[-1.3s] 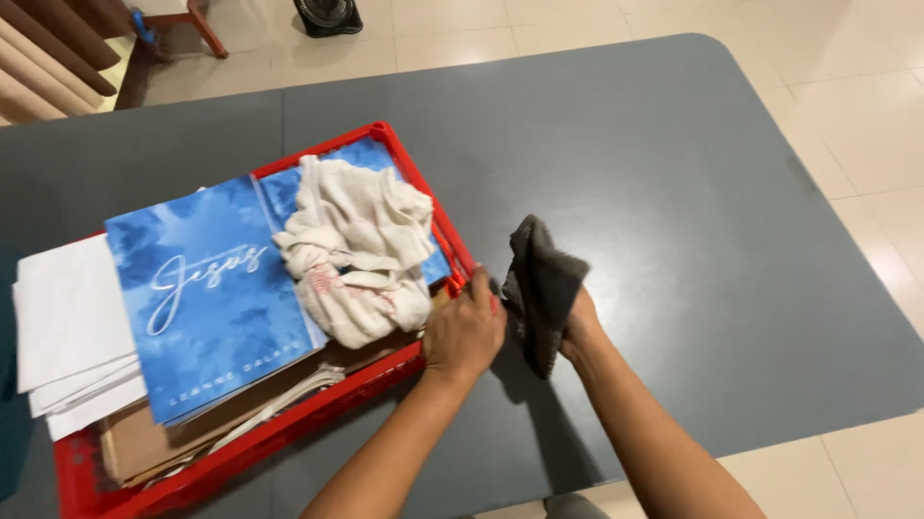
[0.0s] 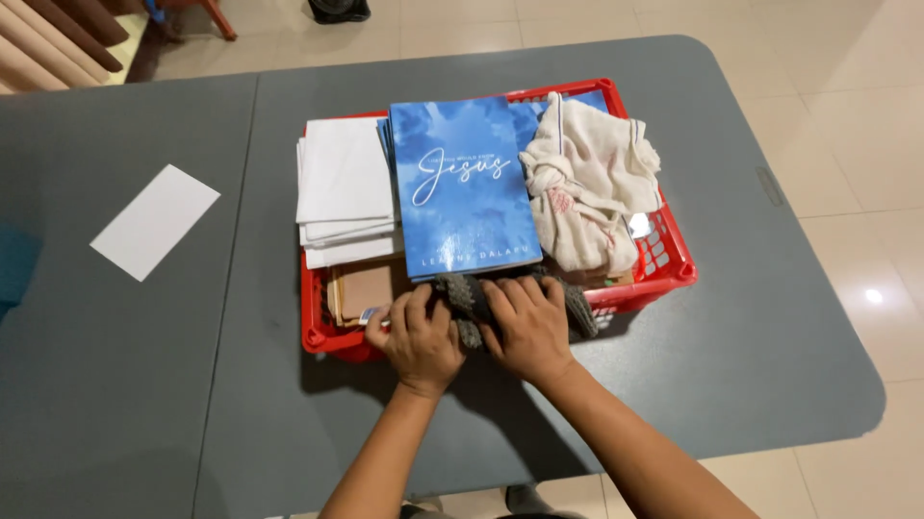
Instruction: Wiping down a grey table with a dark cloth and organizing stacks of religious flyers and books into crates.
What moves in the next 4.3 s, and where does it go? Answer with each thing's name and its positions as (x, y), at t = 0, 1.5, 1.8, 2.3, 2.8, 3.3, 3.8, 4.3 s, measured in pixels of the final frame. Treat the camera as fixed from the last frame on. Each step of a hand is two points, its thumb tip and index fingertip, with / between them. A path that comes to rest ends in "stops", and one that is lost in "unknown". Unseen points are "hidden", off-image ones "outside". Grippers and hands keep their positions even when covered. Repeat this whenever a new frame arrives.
dark grey cloth: (505, 300) (283, 479) (268, 506) outside outside (48, 470) (213, 377) (213, 377)
red crate of books and envelopes: (484, 219) (503, 234) stops
white certificate sheet: (154, 221) (154, 221) (154, 221) (154, 221) (154, 221) (154, 221) (154, 221) (211, 231)
left hand: (454, 313)/(443, 299) outside outside outside outside (24, 493)/outside (247, 307)/(240, 288) (280, 298)/(270, 261)
right hand: (481, 322)/(483, 280) (290, 481)/(316, 447) (278, 488)/(280, 490) outside outside (98, 443)/(109, 416) (281, 314)/(290, 289) (299, 307)/(303, 278)

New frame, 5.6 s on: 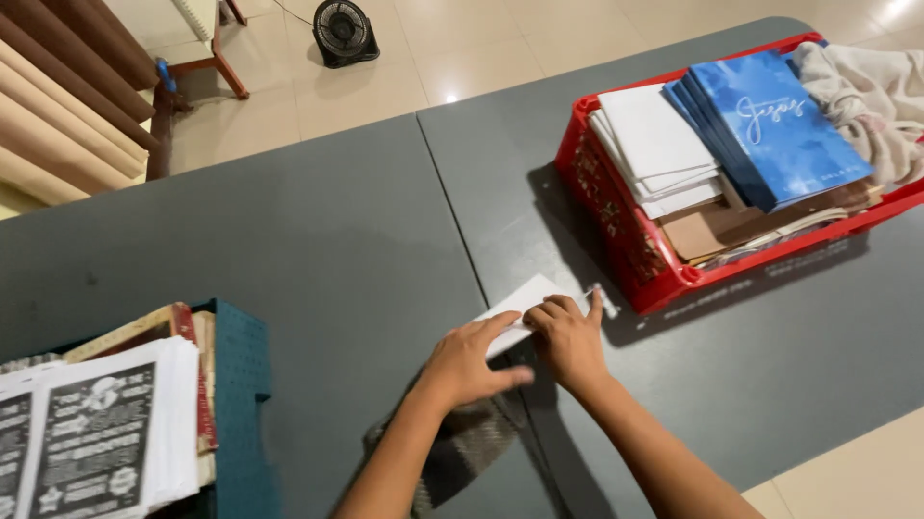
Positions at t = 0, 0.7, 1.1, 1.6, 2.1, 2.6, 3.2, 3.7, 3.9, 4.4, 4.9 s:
white certificate sheet: (527, 310) outside outside outside outside outside (923, 192) outside (910, 201) (894, 218) (902, 202)
left hand: (519, 368)/(515, 315) (821, 291)/(870, 255) (893, 241)/(920, 209) (872, 234)/(882, 203) outside (863, 244)/(857, 232) (853, 234)/(837, 233) (848, 245)/(826, 256) (848, 246)/(834, 244) (838, 255)/(824, 247) (841, 270)/(811, 244)
right hand: (538, 334)/(529, 322) outside outside outside outside/(917, 186) outside (909, 201)/(897, 195) (923, 199)/(915, 187) (890, 224)/(890, 212) (886, 241)/(881, 229) outside/(920, 171)

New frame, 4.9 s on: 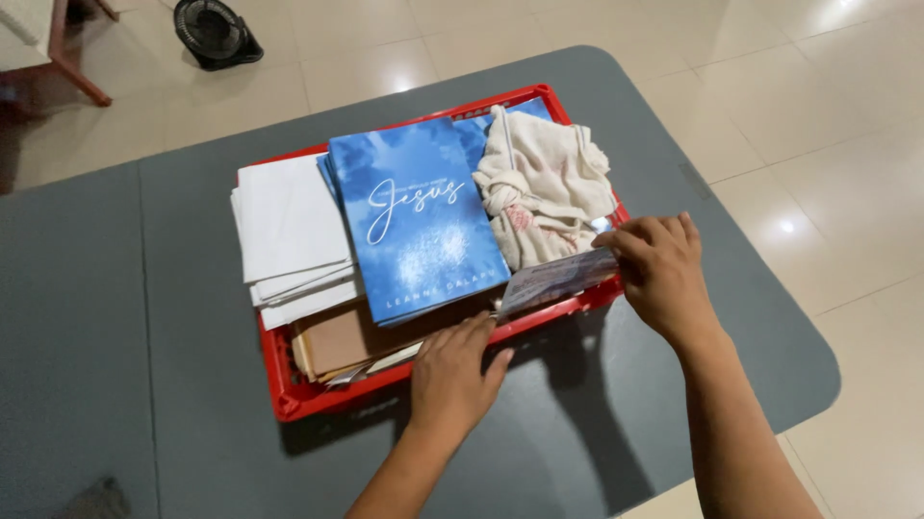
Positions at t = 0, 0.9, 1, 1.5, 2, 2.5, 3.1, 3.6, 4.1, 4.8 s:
dark grey cloth: (90, 503) (90, 503) (90, 503) (90, 503) (90, 503) (90, 503) (165, 472) (206, 459) stops
white certificate sheet: (556, 283) (549, 303) (550, 300) (562, 297) (562, 280) hidden hidden hidden hidden hidden
left hand: (506, 348)/(489, 317) (511, 375)/(486, 318) (514, 370)/(484, 310) (519, 330)/(517, 302) (463, 355)/(452, 321) (244, 425)/(222, 393) outside/(128, 500) outside outside outside
right hand: (620, 260)/(599, 245) (581, 279)/(572, 255) (578, 275)/(575, 265) (589, 284)/(583, 275) (485, 351)/(469, 304) (305, 401)/(270, 374) outside/(176, 480) outside outside outside

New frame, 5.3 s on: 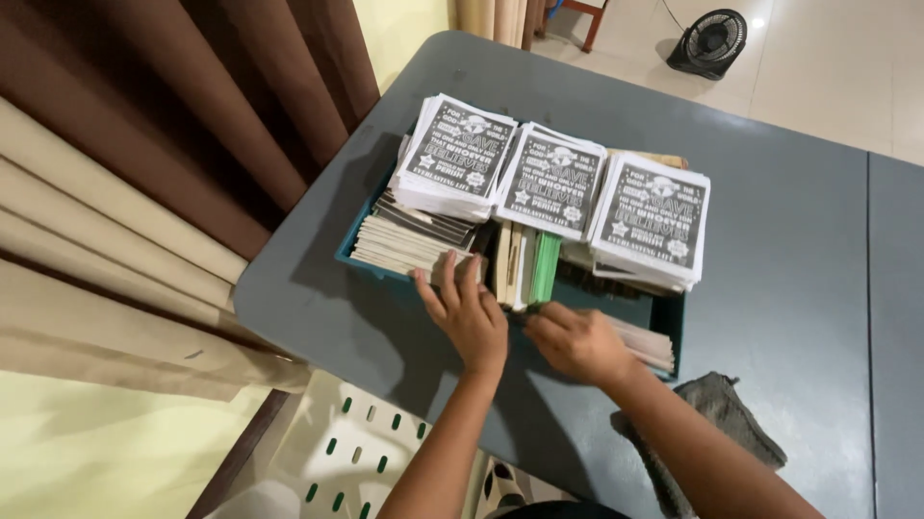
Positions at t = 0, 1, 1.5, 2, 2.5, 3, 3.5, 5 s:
dark grey cloth: (707, 432) (707, 432) (707, 432) (707, 432) (707, 432) (462, 404) (411, 296) (492, 332)
teal crate of flyers: (527, 238) (585, 247) (652, 250) (670, 252) (680, 253) (664, 237) stops
left hand: (479, 286)/(474, 259) (538, 306)/(456, 302) (601, 316)/(524, 308) (616, 317)/(539, 302) (603, 358)/(545, 302) (441, 397)/(440, 362) (367, 268)/(370, 232) (431, 353)/(446, 312)
right hand: (534, 339)/(530, 330) (581, 352)/(599, 354) (646, 357)/(663, 360) (651, 357)/(672, 362) (658, 357)/(673, 356) (498, 393)/(531, 347) (413, 298)/(440, 264) (432, 340)/(464, 309)

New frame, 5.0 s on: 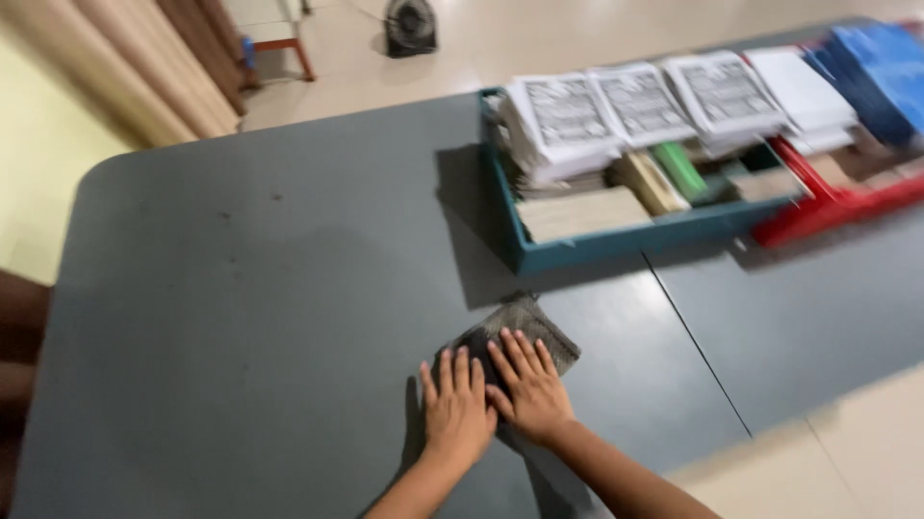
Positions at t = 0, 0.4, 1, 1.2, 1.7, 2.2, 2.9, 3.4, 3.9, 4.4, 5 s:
dark grey cloth: (508, 346) (728, 369) outside outside outside outside outside outside outside outside (912, 302)
left hand: (492, 403)/(472, 357) (636, 416)/(640, 366) (805, 370)/(794, 318) (819, 368)/(802, 319) (813, 356)/(808, 317) outside/(912, 318) outside outside outside (917, 370)/(896, 300) (736, 357)/(721, 311)
right hand: (486, 390)/(492, 342) (634, 388)/(651, 347) (803, 338)/(814, 298) (804, 335)/(806, 297) (790, 323)/(836, 294) (844, 332)/(886, 301) outside outside outside (846, 314)/(882, 279) (732, 352)/(753, 312)

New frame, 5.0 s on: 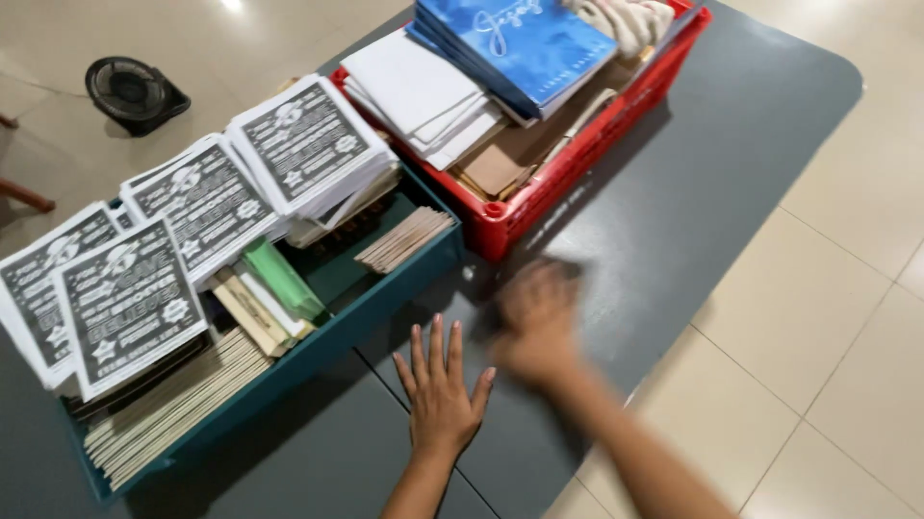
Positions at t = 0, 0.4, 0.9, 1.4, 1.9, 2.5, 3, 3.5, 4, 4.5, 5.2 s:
dark grey cloth: (531, 296) (496, 297) (439, 320) (393, 407) (157, 504) (97, 427) (50, 379) outside (4, 450) outside (92, 490)
left hand: (484, 367)/(453, 322) (485, 368)/(442, 328) (461, 365)/(423, 334) (417, 480)/(385, 426) outside/(150, 513) outside outside outside outside outside outside
right hand: (499, 347)/(508, 291) (449, 343)/(480, 283) (433, 381)/(423, 334) (388, 488)/(377, 420) outside (69, 485)/(81, 407) (31, 423)/(37, 365) outside outside outside outside/(68, 511)

